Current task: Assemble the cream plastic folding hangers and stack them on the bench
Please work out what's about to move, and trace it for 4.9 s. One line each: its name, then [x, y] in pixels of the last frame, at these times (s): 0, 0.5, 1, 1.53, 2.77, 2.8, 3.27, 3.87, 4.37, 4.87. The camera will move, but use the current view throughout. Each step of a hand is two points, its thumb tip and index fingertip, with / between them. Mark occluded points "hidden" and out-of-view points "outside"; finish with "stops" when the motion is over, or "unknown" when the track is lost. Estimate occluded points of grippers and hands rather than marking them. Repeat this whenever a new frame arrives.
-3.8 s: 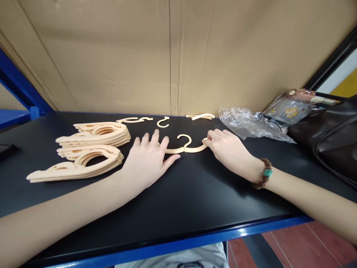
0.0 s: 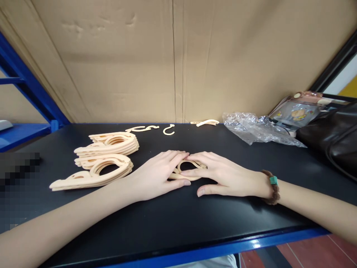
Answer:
cream folding hanger: [184, 171] [163, 158] [97, 169] [101, 169] [96, 170] stops
cream hanger hook: [168, 130] [168, 130] [168, 130] [168, 130] [181, 134] [185, 136] [205, 149] stops
long cream hanger arm: [204, 122] [204, 122] [204, 122] [204, 122] [201, 123] [201, 123] [196, 136] stops
long cream hanger arm: [209, 121] [209, 121] [209, 121] [209, 121] [204, 122] [204, 122] [197, 135] stops
small curved cream hanger piece: [146, 129] [146, 129] [146, 129] [146, 129] [174, 131] [177, 133] [189, 154] [206, 163] stops
small curved cream hanger piece: [135, 128] [135, 128] [135, 128] [135, 128] [135, 128] [135, 128] [135, 128] [165, 144] [191, 160] [195, 161]
left hand: [188, 181]/[190, 157] [165, 168]/[169, 145] [109, 169]/[104, 152] [107, 171]/[117, 156] [175, 138]/[172, 133] [177, 141]/[174, 135] [175, 136]/[170, 134] [199, 156]/[188, 151] [187, 162]/[191, 160] [190, 165]/[197, 165]
right hand: [198, 198]/[180, 178] [202, 179]/[191, 161] [200, 176]/[193, 170] [201, 176]/[194, 173] [202, 124]/[205, 124] [202, 124]/[205, 125] [200, 137]/[203, 139] [203, 135]/[205, 138] [206, 149]/[205, 144] [200, 154]/[204, 155]

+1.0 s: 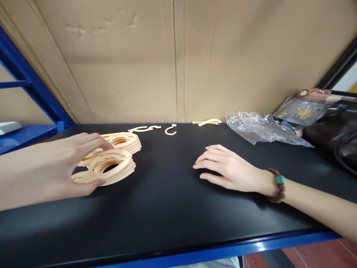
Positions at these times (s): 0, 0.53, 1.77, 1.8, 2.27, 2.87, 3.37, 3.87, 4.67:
cream hanger hook: [170, 130] [170, 130] [183, 134] [186, 136] [207, 149] [206, 150] [206, 150] [205, 150] [211, 152]
long cream hanger arm: [206, 121] [206, 121] [203, 123] [202, 123] [198, 136] [198, 136] [197, 137] [198, 138] [195, 140]
long cream hanger arm: [211, 121] [211, 121] [206, 122] [205, 122] [199, 135] [200, 134] [198, 136] [198, 137] [195, 139]
small curved cream hanger piece: [148, 129] [148, 129] [176, 131] [179, 133] [190, 154] [208, 164] stops
small curved cream hanger piece: [137, 128] [137, 128] [137, 128] [137, 128] [137, 128] [167, 144] [193, 160] [197, 161] [186, 149]
left hand: [112, 170]/[107, 153] [110, 171]/[119, 157] [177, 138]/[174, 133] [179, 140]/[176, 135] [176, 136]/[171, 134] [201, 157]/[190, 151] [189, 162]/[193, 161] [192, 166]/[199, 165] [179, 154]/[176, 154]
right hand: [202, 177]/[195, 170] [203, 176]/[196, 174] [204, 124]/[207, 124] [204, 124]/[207, 124] [202, 137]/[205, 139] [205, 135]/[207, 138] [208, 149]/[207, 144] [202, 154]/[206, 155] [210, 139]/[207, 145]

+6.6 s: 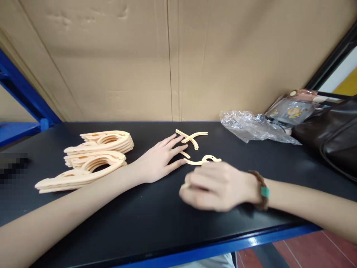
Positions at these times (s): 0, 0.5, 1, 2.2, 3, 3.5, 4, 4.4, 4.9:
cream hanger hook: [186, 185] [181, 210] [174, 244] [207, 145] [210, 162] [204, 164] [198, 163] [196, 163] [197, 159]
long cream hanger arm: [194, 136] [194, 136] [194, 136] [188, 136] [155, 142] [172, 160] [171, 161] [169, 163] [168, 163]
small curved cream hanger piece: [184, 154] [172, 150] stops
left hand: [186, 161]/[189, 147] [187, 161]/[192, 148] [187, 160]/[194, 145] [183, 153]/[190, 143] [185, 157]/[188, 153] [189, 165]/[184, 167] [189, 165]/[181, 167] [186, 165]/[176, 172] [190, 169]/[183, 167]

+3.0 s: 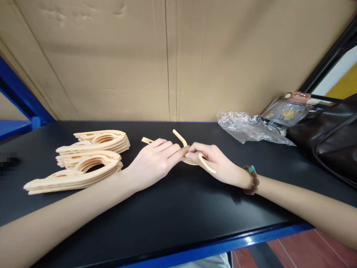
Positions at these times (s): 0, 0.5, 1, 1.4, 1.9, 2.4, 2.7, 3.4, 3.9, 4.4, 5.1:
cream hanger hook: [205, 163] [200, 164] [194, 163] [192, 164] [192, 159] [192, 157] [190, 153] [190, 147] [191, 148] [191, 148] [190, 152]
long cream hanger arm: [151, 142] [168, 161] [167, 162] [165, 163] [164, 163] [163, 160] [160, 157] [160, 157] [161, 162] stops
left hand: [181, 157]/[184, 153] [185, 166]/[180, 168] [185, 165]/[177, 168] [181, 166]/[171, 173] [186, 170]/[179, 167] [181, 162]/[181, 161] [176, 155]/[173, 157] [178, 156]/[172, 156] [182, 167]/[180, 169] [185, 168]/[178, 170] [185, 174]/[183, 174]
right hand: [188, 156]/[193, 161] [192, 157]/[186, 136] [197, 157]/[185, 154] [195, 158]/[187, 152] [190, 160]/[185, 162] [188, 161]/[186, 162] [187, 157]/[195, 165] [192, 147]/[192, 152] [193, 145]/[190, 144] [192, 145]/[190, 145] [188, 149]/[185, 151]

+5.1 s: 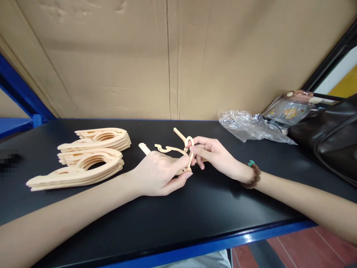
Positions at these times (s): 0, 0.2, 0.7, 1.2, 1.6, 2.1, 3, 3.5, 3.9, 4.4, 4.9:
cream hanger hook: [191, 150] [190, 151] [194, 154] [191, 155] [194, 152] [198, 141] [170, 139] [169, 138] [170, 138] [169, 138] [165, 138]
long cream hanger arm: [162, 161] [161, 161] [156, 162] [156, 162] [154, 164] [161, 158] [151, 174] stops
long cream hanger arm: [181, 136] [181, 136] [181, 136] [181, 136] [181, 136] [181, 136] [181, 136] [181, 136] [189, 140] [195, 132] [177, 147]
small curved cream hanger piece: [200, 160] [200, 160] [200, 160] [200, 160] [200, 160] [200, 160] [190, 158] [206, 156] stops
left hand: [187, 172]/[184, 172] [185, 174]/[185, 175] [180, 178]/[179, 184] [180, 179]/[180, 186] [190, 181]/[185, 179] [185, 161]/[180, 158] [180, 154]/[180, 153] [179, 153]/[178, 152] [180, 153]/[180, 150] [179, 153]/[179, 150] [172, 148]/[178, 150]
right hand: [190, 146]/[186, 149] [188, 149]/[186, 153] [189, 171]/[192, 170] [186, 171]/[193, 173] [190, 167]/[195, 171] [189, 152]/[196, 156] [191, 158]/[194, 160] [186, 158]/[180, 148] [191, 146]/[190, 149] [198, 137]/[194, 134] [188, 153]/[185, 151]

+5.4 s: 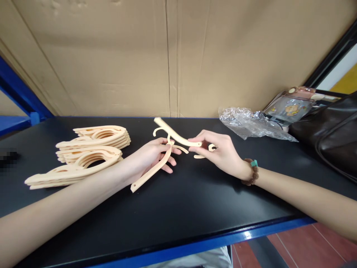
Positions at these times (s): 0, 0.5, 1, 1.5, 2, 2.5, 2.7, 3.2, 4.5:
cream hanger hook: [164, 134] [165, 134] [169, 134] [173, 135] [170, 135] [173, 136] [173, 135] [179, 138] [179, 139]
long cream hanger arm: [177, 136] [183, 136] [192, 128] [202, 136] [200, 145] stops
left hand: [175, 148]/[178, 146] [176, 149]/[178, 146] [178, 149]/[180, 147] [180, 148]/[181, 152] [181, 144]/[177, 152] [182, 146]/[181, 155] [182, 147]/[182, 154] [185, 148]/[185, 158] [188, 155]/[185, 166]
right hand: [192, 150]/[186, 144] [195, 144]/[196, 141] [200, 137]/[206, 135] [195, 142]/[197, 138] [189, 155]/[184, 150] [188, 158]/[185, 154] [188, 156]/[186, 152] [188, 157]/[185, 154] [190, 158]/[185, 157]

